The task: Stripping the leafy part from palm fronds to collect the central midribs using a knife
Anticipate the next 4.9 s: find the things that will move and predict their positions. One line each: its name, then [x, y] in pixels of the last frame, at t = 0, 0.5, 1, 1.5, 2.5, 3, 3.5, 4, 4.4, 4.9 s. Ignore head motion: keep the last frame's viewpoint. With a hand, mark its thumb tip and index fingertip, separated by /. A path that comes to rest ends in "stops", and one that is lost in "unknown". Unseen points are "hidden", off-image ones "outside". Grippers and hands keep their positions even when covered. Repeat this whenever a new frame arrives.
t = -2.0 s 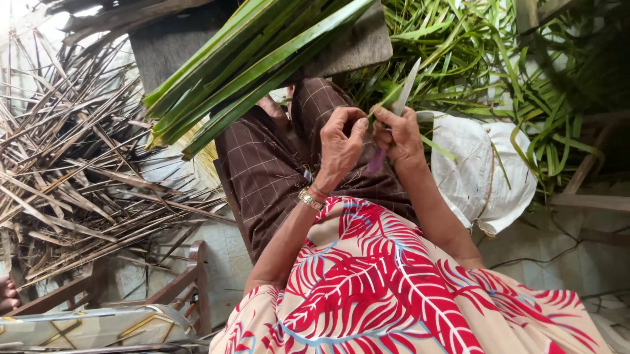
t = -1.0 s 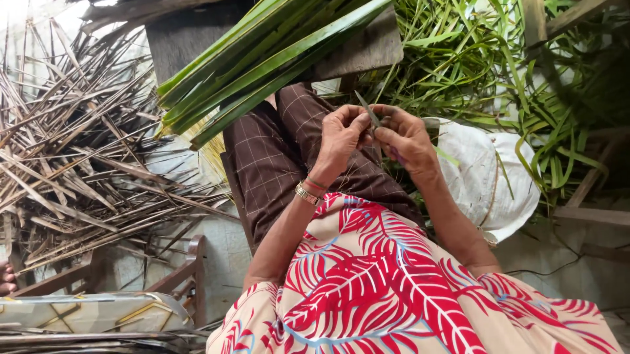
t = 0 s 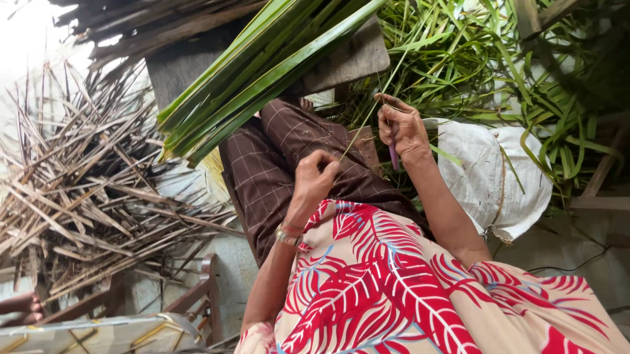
knife with purple handle: [388, 120] [411, 99] [466, 78] [352, 142] [378, 127] [396, 114] [415, 103] [432, 92] [356, 133] [364, 122]
palm leaflet with thin midrib: [392, 77] [380, 102] [297, 139] [368, 101] [383, 91] [362, 118] [332, 138] [267, 133] [263, 149] [271, 187]
left hand: [337, 165]/[337, 163] [275, 205]/[276, 205] [203, 224]/[203, 223] [324, 145]/[324, 139] [327, 159]/[326, 156] [270, 199]/[271, 193] [208, 226]/[210, 218] [185, 192]/[182, 188] [315, 116]/[309, 114] [335, 141]/[327, 130]
right hand: [382, 105]/[380, 95] [407, 78]/[407, 72] [469, 52]/[469, 48] [350, 147]/[348, 128] [372, 110]/[369, 104] [394, 94]/[391, 90] [415, 83]/[410, 79] [425, 79]/[424, 73] [345, 127]/[344, 126] [356, 116]/[353, 109]

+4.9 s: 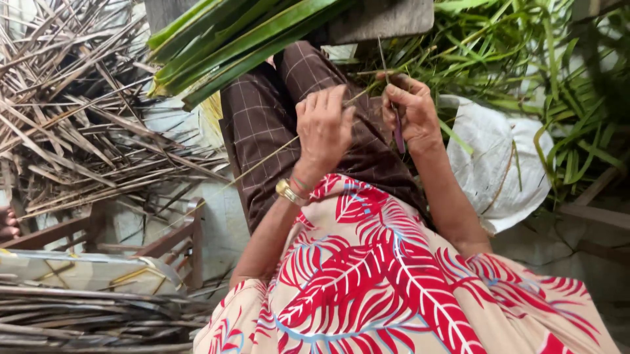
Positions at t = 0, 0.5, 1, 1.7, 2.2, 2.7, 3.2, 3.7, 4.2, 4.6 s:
knife with purple handle: [392, 96] [393, 98] [443, 87] [392, 104] [404, 92] [469, 102] [459, 138] [493, 114] [493, 90] [486, 114]
palm leaflet with thin midrib: [276, 152] [292, 182] [295, 174] [304, 178] [294, 193] [126, 144] [144, 179] [202, 166] hidden hidden
left hand: [357, 113]/[350, 98] [360, 117]/[364, 117] [343, 119]/[345, 118] [362, 122]/[366, 122] [349, 134]/[351, 134] [136, 133]/[146, 145] [133, 174]/[133, 173] [204, 178]/[193, 171] [207, 107]/[202, 97] [215, 101]/[216, 89]
right hand: [385, 87]/[383, 78] [390, 94]/[387, 86] [437, 67]/[435, 60] [390, 96]/[386, 89] [412, 69]/[404, 67] [476, 85]/[467, 83] [458, 120]/[452, 126] [480, 93]/[490, 107] [475, 93]/[496, 95] [480, 95]/[482, 107]

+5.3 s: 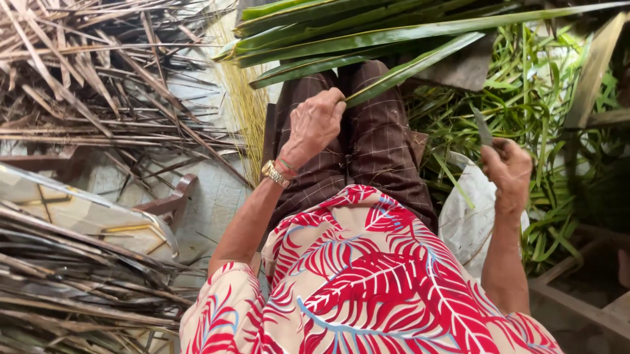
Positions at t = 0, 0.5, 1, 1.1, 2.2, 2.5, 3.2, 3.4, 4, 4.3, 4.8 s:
knife with purple handle: [488, 144] [429, 154] [423, 147] [422, 146] [612, 163] [519, 167] [478, 138] [475, 140] [466, 145] [458, 143] [485, 140]
palm leaflet with thin midrib: [418, 65] [494, 84] [469, 79] [469, 79] [477, 58] [502, 71] [512, 82] [538, 57] [525, 99] [523, 109] [504, 121]
left hand: [345, 104]/[338, 105] [405, 126]/[399, 127] [403, 122]/[396, 124] [402, 121]/[395, 123] [327, 94]/[332, 89] [421, 102]/[422, 102] [492, 103]/[495, 108] [485, 104]/[488, 109] [456, 131]/[457, 138] [457, 135]/[458, 142] [422, 152]/[423, 155]
right hand: [483, 149]/[484, 142] [427, 157]/[430, 147] [420, 151]/[418, 147] [419, 151]/[417, 146] outside [547, 144]/[537, 137] [471, 121]/[468, 125] [522, 103]/[520, 106] [464, 150]/[469, 130] [456, 148]/[461, 135] [491, 125]/[493, 116]

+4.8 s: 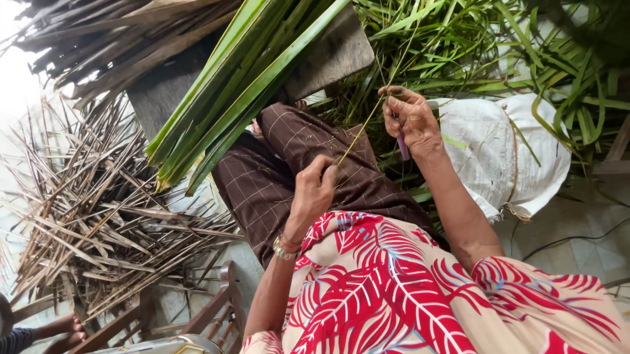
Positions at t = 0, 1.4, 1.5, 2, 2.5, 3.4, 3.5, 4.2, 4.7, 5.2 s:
knife with purple handle: [393, 110] [353, 150] [353, 150] [381, 112] [410, 77] [420, 64] [426, 61] [461, 44] [372, 122] [403, 90]
palm leaflet with thin midrib: [386, 92] [398, 79] [397, 79] [394, 72] [384, 96] [360, 118] [361, 118] [334, 101] [399, 63] [387, 94]
left hand: [335, 167]/[339, 168] [348, 144]/[349, 151] [349, 144]/[349, 152] [353, 152]/[354, 157] [309, 187]/[311, 195] [264, 228]/[262, 236] [261, 232]/[258, 240] [265, 199]/[266, 208] [344, 144]/[347, 148] [311, 189]/[314, 193]
right hand: [388, 95]/[383, 87] [355, 157]/[350, 138] [355, 156]/[350, 140] [378, 110]/[372, 105] [409, 65]/[402, 62] [415, 55]/[407, 54] [421, 49]/[414, 49] [457, 33]/[453, 29] [365, 120]/[360, 111] [402, 75]/[394, 69]

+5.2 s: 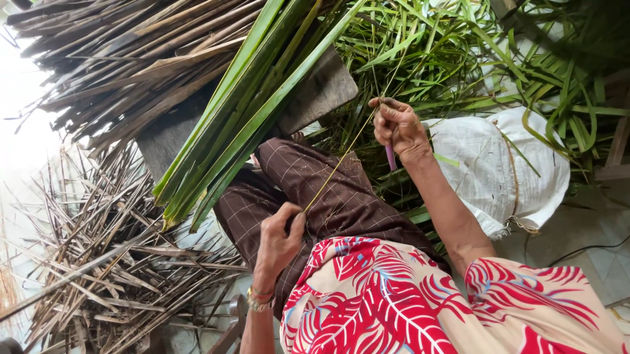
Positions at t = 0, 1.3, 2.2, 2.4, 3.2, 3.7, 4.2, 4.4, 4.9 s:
knife with purple handle: [383, 118] [456, 76] [352, 149] [333, 162] [349, 164] [355, 147] [407, 122] [367, 165] [351, 153]
palm leaflet with thin midrib: [366, 124] [192, 125] [255, 200] [256, 206] [256, 188] [259, 196] [246, 206] [245, 215] [247, 240]
left hand: [303, 217]/[306, 220] [198, 243]/[205, 252] [317, 155]/[314, 152] [321, 155]/[319, 153] [312, 149]/[313, 153] [315, 158]/[317, 164] [297, 164]/[299, 168] [312, 157]/[313, 161] [314, 180]/[313, 184]
right hand: [380, 105]/[373, 100] [454, 61]/[450, 62] [346, 142]/[338, 133] [330, 161]/[325, 149] [344, 160]/[340, 149] [352, 141]/[347, 130] [399, 110]/[398, 106] [359, 149]/[354, 140] [350, 148]/[341, 142]

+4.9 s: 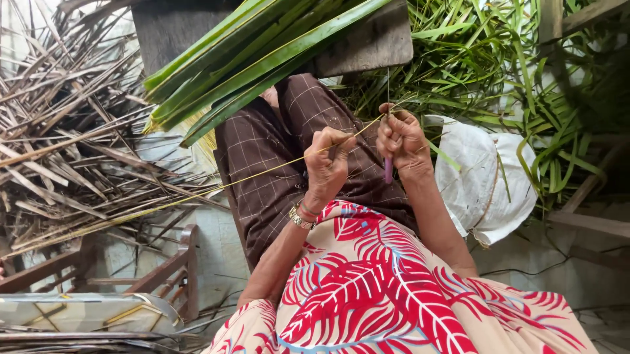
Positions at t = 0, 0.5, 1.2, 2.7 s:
knife with purple handle: [388, 123] [397, 116] [380, 132] [446, 142]
palm leaflet with thin midrib: [251, 177] [257, 156] [270, 207] [244, 215]
left hand: [354, 138]/[352, 143] [336, 134]/[341, 137] [358, 135]/[353, 142] [322, 161]/[324, 161]
right hand: [390, 118]/[382, 108] [394, 108]/[390, 100] [377, 131]/[378, 119] [436, 123]/[436, 115]

